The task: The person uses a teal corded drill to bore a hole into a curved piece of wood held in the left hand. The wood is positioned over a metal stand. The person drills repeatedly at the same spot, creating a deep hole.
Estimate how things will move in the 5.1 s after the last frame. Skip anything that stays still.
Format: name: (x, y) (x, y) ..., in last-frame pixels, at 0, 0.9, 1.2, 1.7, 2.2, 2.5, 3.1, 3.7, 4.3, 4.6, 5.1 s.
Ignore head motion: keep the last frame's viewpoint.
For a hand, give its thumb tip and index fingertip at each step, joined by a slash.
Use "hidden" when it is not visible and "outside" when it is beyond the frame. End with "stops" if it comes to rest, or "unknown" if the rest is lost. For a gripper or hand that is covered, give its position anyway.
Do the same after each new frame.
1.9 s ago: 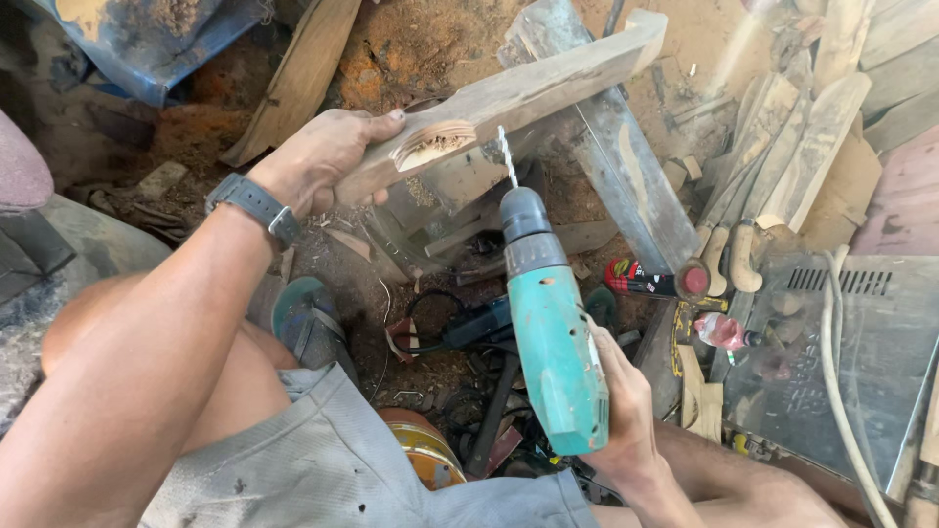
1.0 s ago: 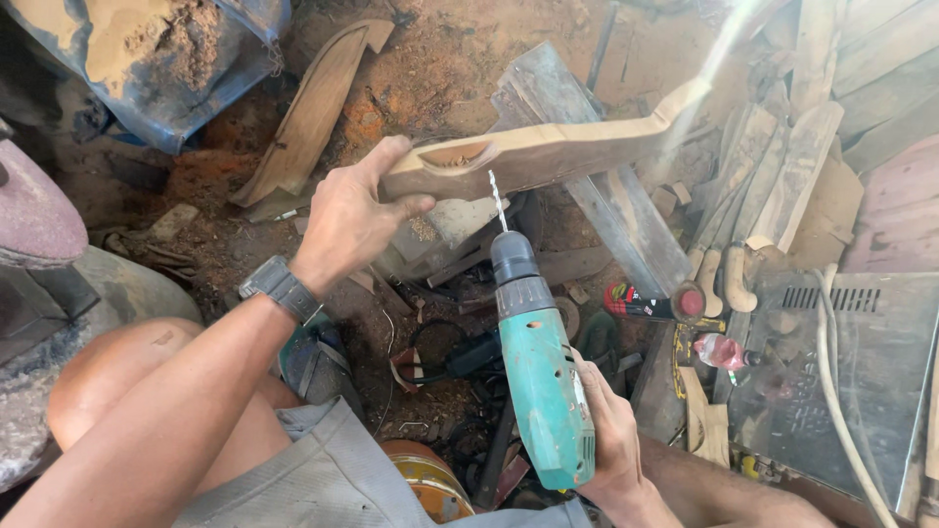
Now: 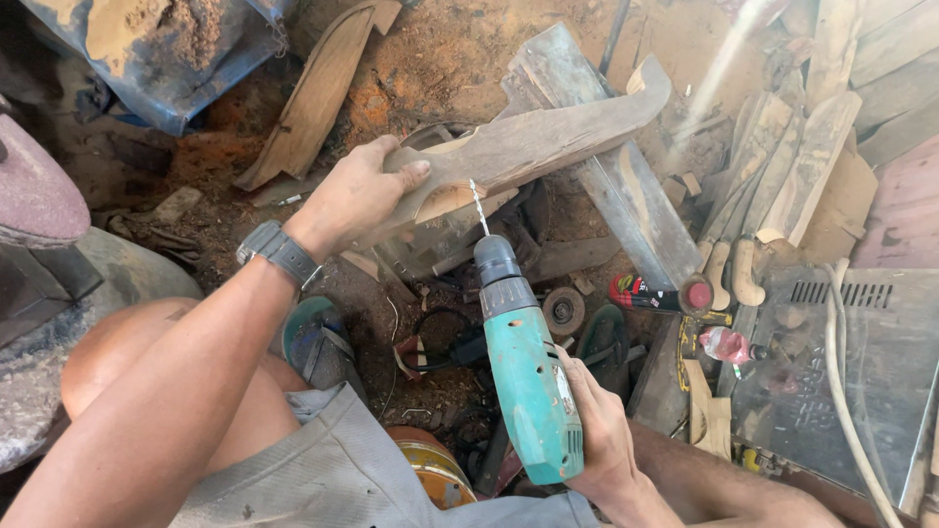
teal corded drill: (524, 358) (511, 360) (508, 359) (499, 361) (498, 365) (494, 364) (485, 360) (481, 359) (483, 363) (493, 367) (575, 315)
left hand: (419, 170)/(399, 153) (426, 166)/(410, 159) (425, 163)/(401, 144) (428, 163)/(417, 159) (428, 165)/(397, 152) (428, 166)/(401, 151) (427, 167)/(407, 161) (431, 166)/(414, 161) (430, 164)/(415, 160) (421, 167)/(408, 162) (407, 161)/(402, 181)
right hand: (524, 429)/(556, 347) (516, 434)/(539, 351) (511, 439)/(541, 351) (509, 428)/(525, 352) (499, 435)/(526, 353) (494, 438)/(526, 355) (499, 429)/(522, 351) (503, 428)/(520, 350) (509, 431)/(518, 353) (503, 438)/(525, 355) (565, 367)/(539, 334)

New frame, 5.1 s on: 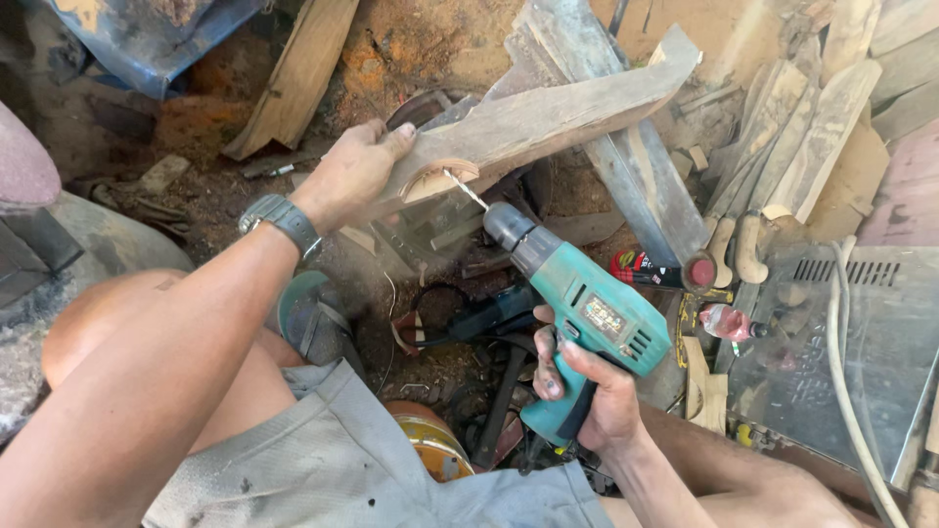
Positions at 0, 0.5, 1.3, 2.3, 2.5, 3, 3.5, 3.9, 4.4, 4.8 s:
teal corded drill: (580, 296) (582, 280) (572, 269) (544, 274) (549, 276) (551, 279) (552, 277) (556, 272) (551, 272) (570, 318)
curved notched wooden piece: (531, 123) (538, 114) (523, 70) (532, 65) (541, 100) (546, 114) (542, 107) (551, 114) (555, 89) (531, 73)
left hand: (405, 131)/(400, 152) (427, 127)/(396, 123) (426, 107)/(412, 116) (429, 95)/(412, 113) (429, 97)/(414, 116) (423, 99)/(405, 109) (423, 89)/(399, 96) (426, 105)/(402, 109) (438, 103)/(422, 128) (423, 90)/(419, 111)
right hand: (569, 350)/(542, 315) (578, 318)/(543, 303) (559, 312)/(529, 291) (523, 318)/(500, 290) (538, 320)/(510, 291) (545, 323)/(517, 297) (549, 319)/(520, 297) (551, 313)/(521, 293) (527, 322)/(506, 291) (535, 371)/(522, 318)

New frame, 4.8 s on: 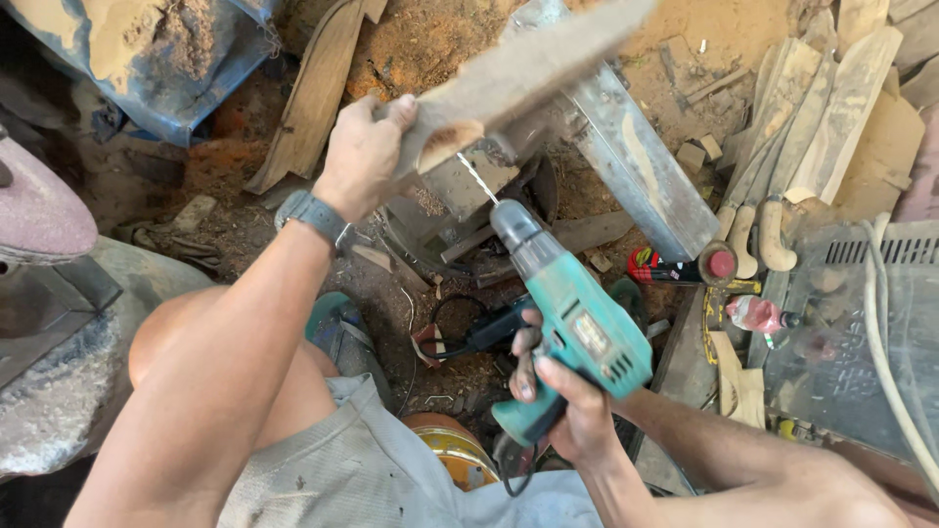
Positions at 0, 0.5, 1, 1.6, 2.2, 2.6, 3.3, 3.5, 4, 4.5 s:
teal corded drill: (574, 309) (482, 311) (472, 316) (460, 282) (472, 292) (481, 297) (559, 295) (555, 279) (578, 257) (572, 259)
curved notched wooden piece: (514, 73) (508, 63) (499, 70) (497, 66) (504, 83) (514, 94) (515, 98) (513, 103) (527, 109) (518, 85)
left hand: (411, 102)/(411, 124) (415, 116)/(398, 116) (421, 110)/(401, 113) (407, 106)/(389, 103) (405, 105)/(399, 110) (406, 104)/(401, 116) (394, 106)/(391, 116) (398, 111)/(386, 116) (400, 117)/(381, 104) (409, 116)/(401, 135)
right hand: (542, 365)/(527, 314) (498, 367)/(517, 296) (504, 366)/(511, 298) (490, 342)/(501, 272) (506, 339)/(511, 277) (520, 345)/(518, 281) (531, 355)/(529, 316) (531, 338)/(519, 301) (565, 305)/(536, 282) (561, 301)/(532, 283)

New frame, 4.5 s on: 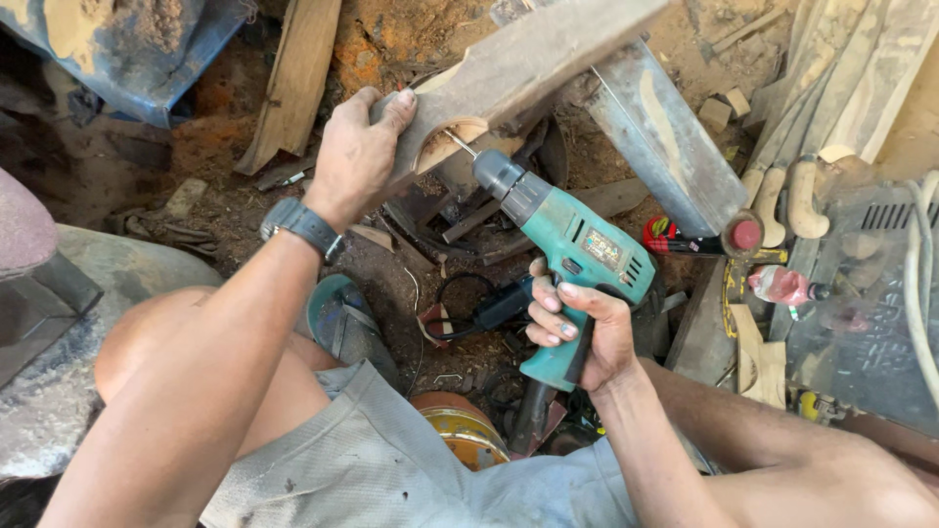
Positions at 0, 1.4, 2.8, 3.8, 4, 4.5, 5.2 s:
teal corded drill: (580, 245) (566, 263) (695, 261) (542, 286) (541, 311) (502, 336) (489, 328)
curved notched wooden piece: (521, 62) (510, 41) (421, 173) (375, 192) (367, 198) (360, 224) (356, 231)
left hand: (407, 99)/(401, 119) (415, 82)/(401, 99) (525, 81)/(472, 76) (443, 189)/(410, 89) (432, 196)/(394, 107) (419, 229)/(379, 155) (419, 235)/(384, 146)
right hand: (568, 289)/(538, 271) (548, 303)/(524, 281) (646, 319)/(636, 265) (550, 355)/(579, 279) (552, 377)/(574, 298) (535, 393)/(536, 315) (542, 400)/(533, 315)

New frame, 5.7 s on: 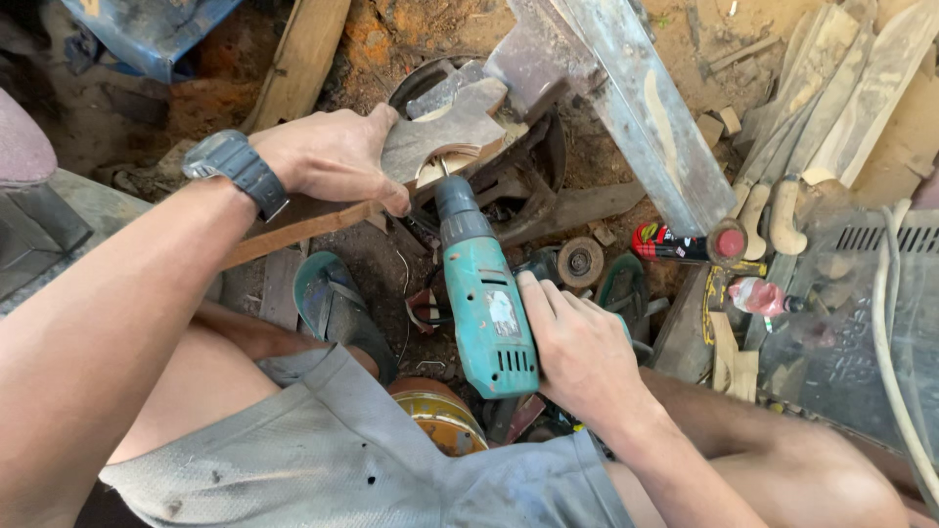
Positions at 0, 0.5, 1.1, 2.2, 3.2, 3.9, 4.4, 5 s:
teal corded drill: (484, 289) (508, 289) (528, 285) (485, 327) (475, 323) (491, 288) (521, 292) (499, 294)
right hand: (525, 346)/(527, 273) (551, 341)/(546, 266) (571, 331)/(560, 257) (522, 397)/(525, 306) (515, 388)/(517, 304) (525, 344)/(527, 273) (556, 347)/(551, 268) (542, 340)/(539, 272)

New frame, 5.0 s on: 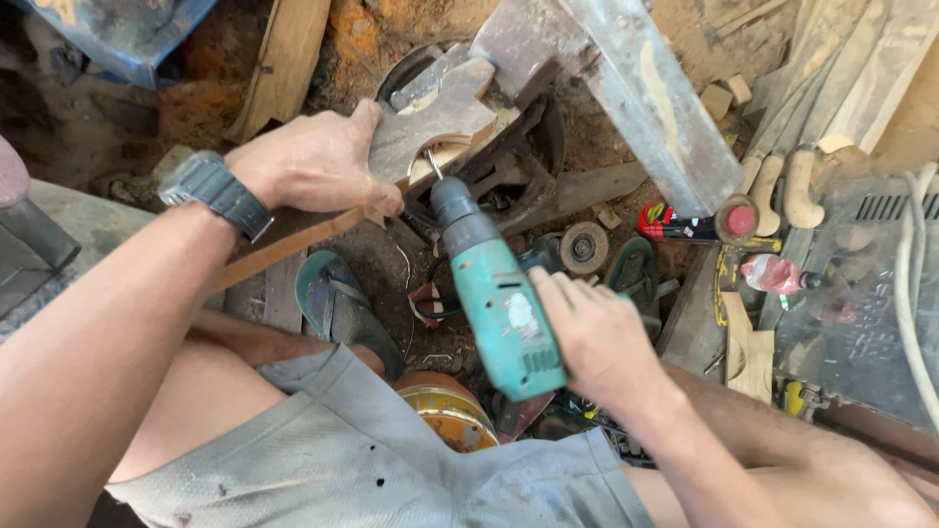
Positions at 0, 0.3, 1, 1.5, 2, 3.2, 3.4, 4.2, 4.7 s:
teal corded drill: (499, 293) (484, 313) (477, 304) (527, 294) (623, 260) (589, 240) (579, 249) (592, 318) (648, 292)
curved notched wooden piece: (320, 210) (321, 212) (320, 211) (318, 208) (306, 177) (318, 198) (318, 201) (306, 188) (304, 233)
left hand: (390, 209)/(362, 122) (395, 209)/(365, 121) (392, 207)/(364, 117) (393, 203)/(365, 111) (371, 186)/(361, 97) (383, 208)/(368, 110) (388, 211)/(362, 120) (377, 175)/(332, 111) (405, 193)/(355, 124)
right hand: (546, 338)/(538, 269) (537, 365)/(524, 284) (517, 363)/(521, 287) (568, 343)/(560, 270) (609, 325)/(582, 280) (597, 276)/(555, 269) (583, 287)/(543, 277) (555, 387)/(551, 338) (596, 358)/(607, 305)

